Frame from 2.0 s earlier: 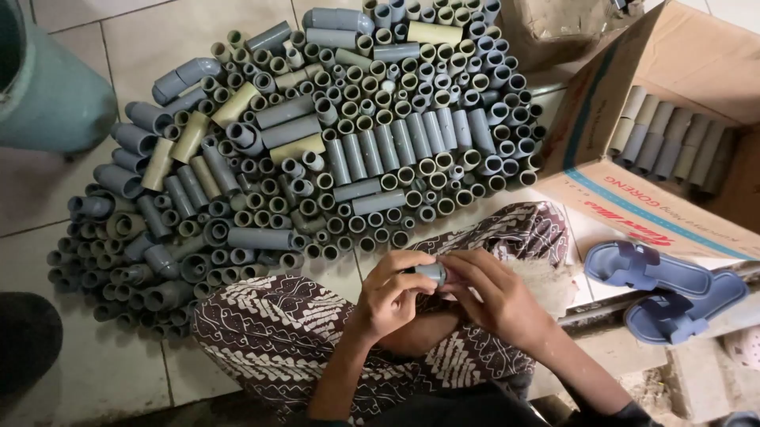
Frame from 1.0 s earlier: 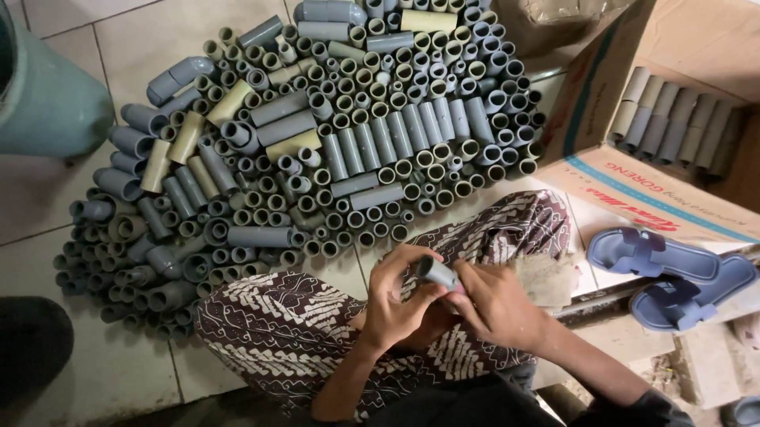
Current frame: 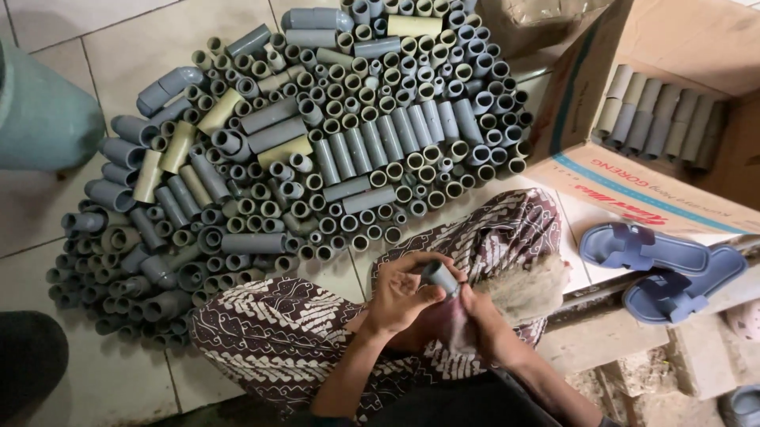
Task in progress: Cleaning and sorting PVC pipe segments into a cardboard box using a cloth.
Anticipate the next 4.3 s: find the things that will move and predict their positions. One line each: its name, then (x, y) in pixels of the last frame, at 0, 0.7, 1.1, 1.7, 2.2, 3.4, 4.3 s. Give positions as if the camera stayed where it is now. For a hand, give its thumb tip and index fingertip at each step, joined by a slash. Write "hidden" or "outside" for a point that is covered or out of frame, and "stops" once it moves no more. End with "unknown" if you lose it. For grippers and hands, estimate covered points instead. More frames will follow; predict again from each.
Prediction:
gray PVC reducer fitting: (441, 278) (439, 298) (423, 285) (417, 284) (402, 273) (416, 273) (415, 268)
pink stained cloth: (451, 323) (465, 315) (477, 301) (468, 291) (434, 288) (434, 274) (435, 277)
left hand: (446, 296)/(451, 267) (433, 321)/(437, 282) (408, 303)/(416, 264) (413, 307)/(420, 264) (406, 286)/(402, 265) (417, 283)/(418, 264) (414, 285)/(416, 272)
right hand: (464, 291)/(462, 338) (476, 296)/(462, 287) (496, 317)/(500, 310) (488, 294)/(489, 289) (426, 291)/(430, 289) (440, 271)/(440, 269) (439, 267)/(439, 271)

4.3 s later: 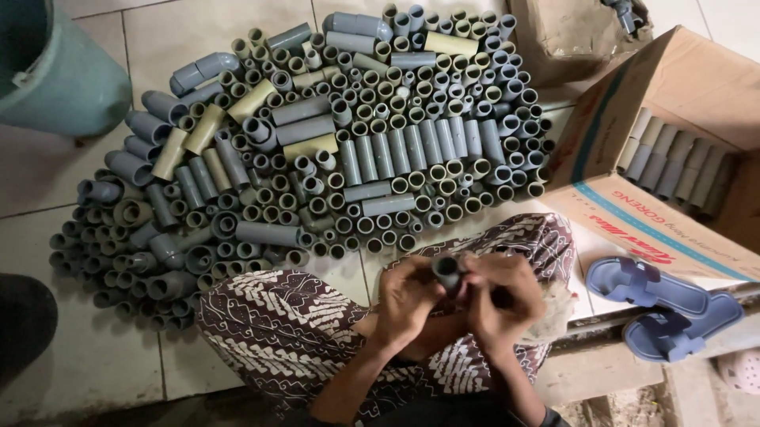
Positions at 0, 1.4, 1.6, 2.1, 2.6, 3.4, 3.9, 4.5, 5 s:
gray PVC reducer fitting: (448, 272) (444, 280) (439, 264) (444, 272) (426, 272) (410, 262) (409, 264) (416, 250) (427, 249)
pink stained cloth: (468, 282) (471, 311) (465, 307) (468, 305) (470, 285) (457, 291) (459, 299) (438, 298) (433, 305)
left hand: (445, 288)/(447, 276) (431, 282)/(429, 257) (428, 261)/(432, 239) (444, 283)/(439, 252) (435, 283)/(438, 258) (412, 283)/(415, 238) (414, 287)/(400, 237) (428, 259)/(414, 235) (443, 270)/(422, 219)
right hand: (473, 273)/(472, 277) (468, 284)/(458, 273) (460, 276)/(458, 266) (468, 279)/(467, 280) (477, 278)/(476, 266) (477, 282)/(468, 274) (434, 287)/(436, 278) (438, 272)/(430, 255) (436, 280)/(423, 270)

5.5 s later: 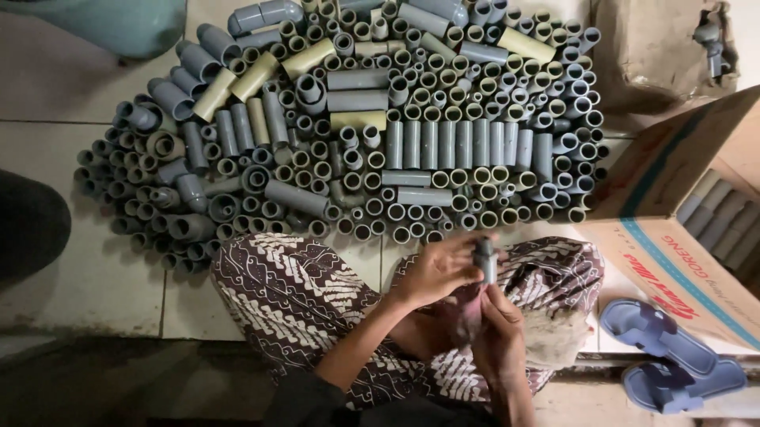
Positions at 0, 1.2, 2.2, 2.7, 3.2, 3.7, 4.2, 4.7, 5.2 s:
gray PVC reducer fitting: (486, 260) (479, 255) (488, 263) (488, 268) (480, 262) (440, 222) (376, 142) (375, 159) (381, 159)
pink stained cloth: (465, 313) (465, 312) (475, 317) (474, 313) (467, 308) (527, 339) (583, 284) (574, 278) (607, 306)
left hand: (488, 278)/(496, 235) (486, 277)/(478, 241) (495, 281)/(486, 253) (486, 281)/(495, 257) (485, 271)/(497, 242) (445, 238)/(447, 198) (373, 154)/(382, 125) (377, 169)/(382, 148) (352, 139)/(354, 130)
right hand: (479, 300)/(471, 283) (484, 301)/(479, 270) (490, 287)/(486, 276) (492, 298)/(478, 283) (477, 295)/(469, 287) (576, 352)/(565, 334) (597, 263)/(600, 251) (584, 266)/(588, 250) (650, 283)/(638, 281)

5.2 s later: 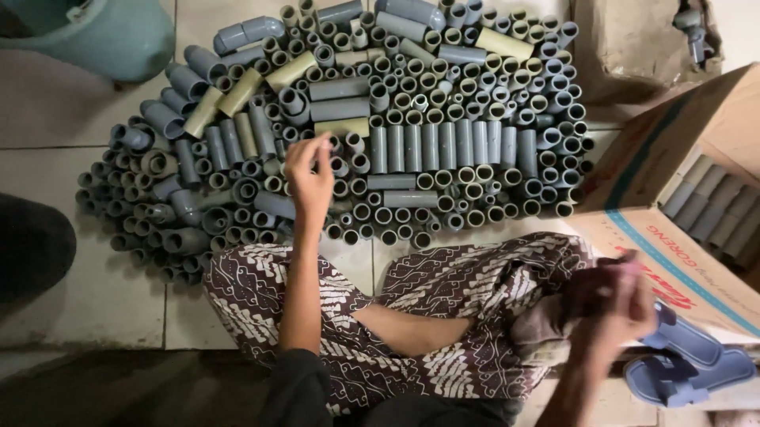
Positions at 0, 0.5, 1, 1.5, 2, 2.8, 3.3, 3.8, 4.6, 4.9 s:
gray PVC reducer fitting: hidden hidden (727, 237) (753, 232) outside (422, 231) (447, 266) (443, 267) stops
pink stained cloth: (588, 297) (698, 400) (700, 304) (708, 314) (724, 311) (555, 297) (455, 300) (486, 299) (462, 273) (454, 269)
open printed cardboard box: (683, 202) (683, 202) (739, 222) (747, 219) outside (710, 210) stops
left hand: (330, 144)/(331, 136) (320, 143)/(327, 129) (646, 212)/(661, 183) (651, 234)/(681, 230) outside (424, 240)/(427, 215) (441, 276)/(452, 254) (454, 294)/(451, 249) (452, 282)/(452, 264) (449, 276)/(447, 269)
right hand: (628, 271)/(616, 270) outside (720, 304)/(741, 322) (720, 302)/(722, 326) (740, 300)/(742, 326) (558, 321)/(574, 294) (452, 300)/(464, 300) (457, 296)/(482, 301) (475, 270)/(504, 271) (437, 285)/(449, 265)

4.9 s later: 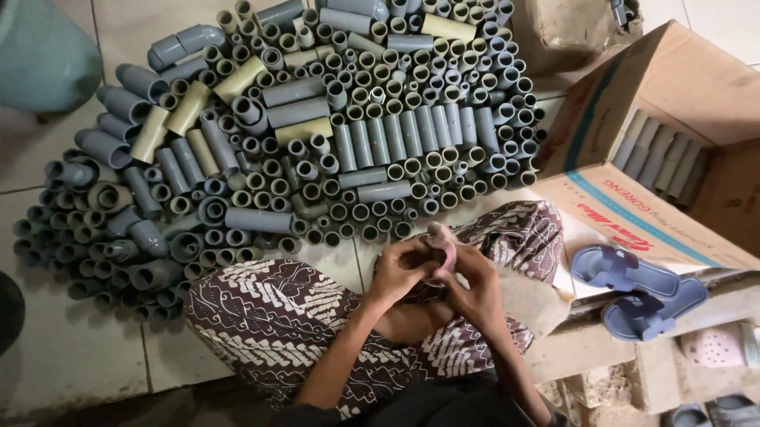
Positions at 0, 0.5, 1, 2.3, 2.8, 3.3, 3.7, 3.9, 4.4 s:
gray PVC reducer fitting: (427, 254) (445, 252) (426, 252) (444, 287) (437, 283) (432, 275) (428, 269) (432, 268) (431, 261)
pink stained cloth: (443, 251) (454, 246) (460, 253) (459, 293) (448, 296) (438, 283) (447, 277) (461, 267) (466, 274)
left hand: (439, 259)/(436, 253) (438, 259)/(442, 244) (428, 258)/(418, 228) (439, 285)/(452, 284) (437, 287)/(439, 273) (426, 264)/(443, 283) (426, 265)/(440, 268) (435, 274)/(438, 266) (439, 272)/(431, 251)
right hand: (430, 270)/(437, 248) (434, 263)/(447, 267) (454, 265)/(465, 250) (465, 272)/(443, 270) (463, 293)/(448, 297) (453, 295)/(449, 284) (449, 282)/(452, 282) (467, 263)/(468, 263) (460, 259)/(482, 264)

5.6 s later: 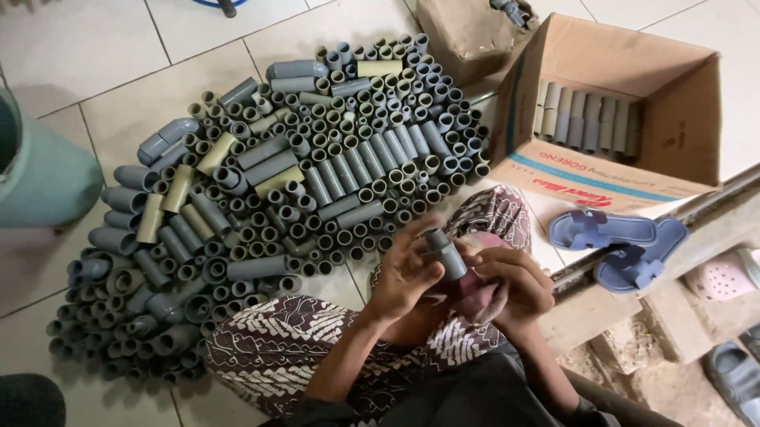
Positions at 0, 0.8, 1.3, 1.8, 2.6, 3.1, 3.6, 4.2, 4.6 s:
gray PVC reducer fitting: (445, 254) (448, 260) (452, 279) (440, 261) (451, 265) (462, 299) (460, 284) (461, 275) (453, 293)
pink stained cloth: (477, 282) (478, 258) (469, 292) (458, 275) (461, 292) (483, 317) (464, 244) (481, 300) (470, 326)
left hand: (449, 271)/(440, 218) (460, 276)/(449, 244) (450, 293)/(450, 269) (443, 278)/(441, 243) (447, 290)/(451, 244) (451, 309)/(449, 305) (465, 301)/(461, 270) (461, 297)/(462, 258) (464, 308)/(471, 279)
right hand: (465, 278)/(477, 274) (463, 275)/(472, 260) (455, 280)/(458, 267) (455, 254)/(466, 265) (458, 274)/(471, 282) (467, 317)/(465, 318) (457, 298)/(473, 280) (458, 289)/(473, 279) (466, 331)/(465, 302)

